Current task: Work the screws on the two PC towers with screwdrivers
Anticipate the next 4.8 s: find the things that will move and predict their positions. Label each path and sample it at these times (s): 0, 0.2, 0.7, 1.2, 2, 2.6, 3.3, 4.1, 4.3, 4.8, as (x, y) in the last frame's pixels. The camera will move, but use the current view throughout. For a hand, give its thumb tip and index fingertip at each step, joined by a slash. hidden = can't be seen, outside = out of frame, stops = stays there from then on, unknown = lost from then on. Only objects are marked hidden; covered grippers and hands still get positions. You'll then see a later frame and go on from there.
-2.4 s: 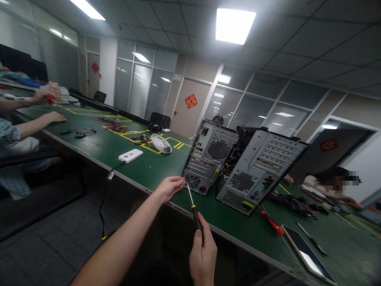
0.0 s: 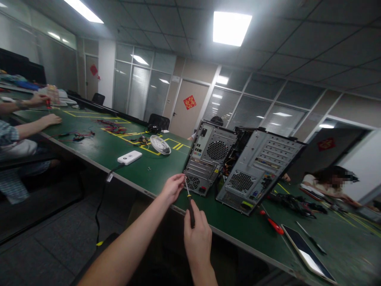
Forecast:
right hand: (189, 211)/(191, 200) (189, 211)/(191, 199) (188, 209)/(190, 198) (188, 208)/(190, 197) (188, 208)/(189, 197) (185, 207)/(187, 197) stops

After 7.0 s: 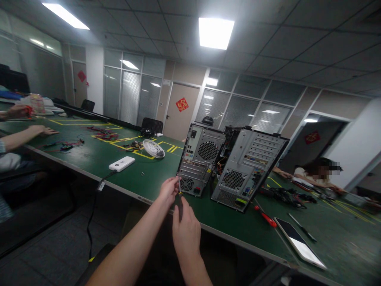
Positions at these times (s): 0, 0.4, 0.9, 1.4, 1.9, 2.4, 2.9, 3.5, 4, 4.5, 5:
left hand: (181, 175)/(177, 178) (181, 175)/(177, 179) (180, 177)/(176, 178) (180, 177)/(176, 179) (181, 179)/(177, 178) (181, 179)/(177, 178) (181, 179)/(177, 178) (175, 176)/(173, 177) (185, 187)/(181, 171) stops
right hand: (179, 208)/(180, 198) (179, 207)/(180, 197) (179, 205)/(179, 197) (178, 210)/(178, 198) (177, 207)/(181, 199) (178, 210)/(177, 200) (174, 213)/(177, 199) (180, 209)/(180, 200) (176, 210)/(173, 198) (175, 205)/(173, 198) (175, 208)/(172, 202)

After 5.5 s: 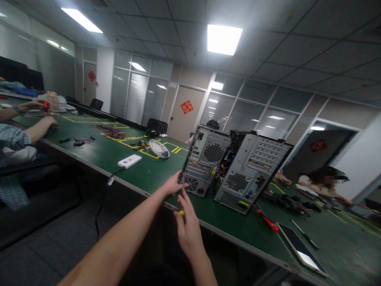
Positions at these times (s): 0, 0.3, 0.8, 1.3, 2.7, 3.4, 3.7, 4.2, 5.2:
right hand: (177, 212)/(177, 195) (180, 211)/(177, 201) (180, 212)/(179, 199) (178, 212)/(178, 201) (175, 212)/(175, 205) (176, 214)/(173, 202) (176, 213)/(173, 201) (176, 212)/(177, 201) (177, 211)/(176, 202)

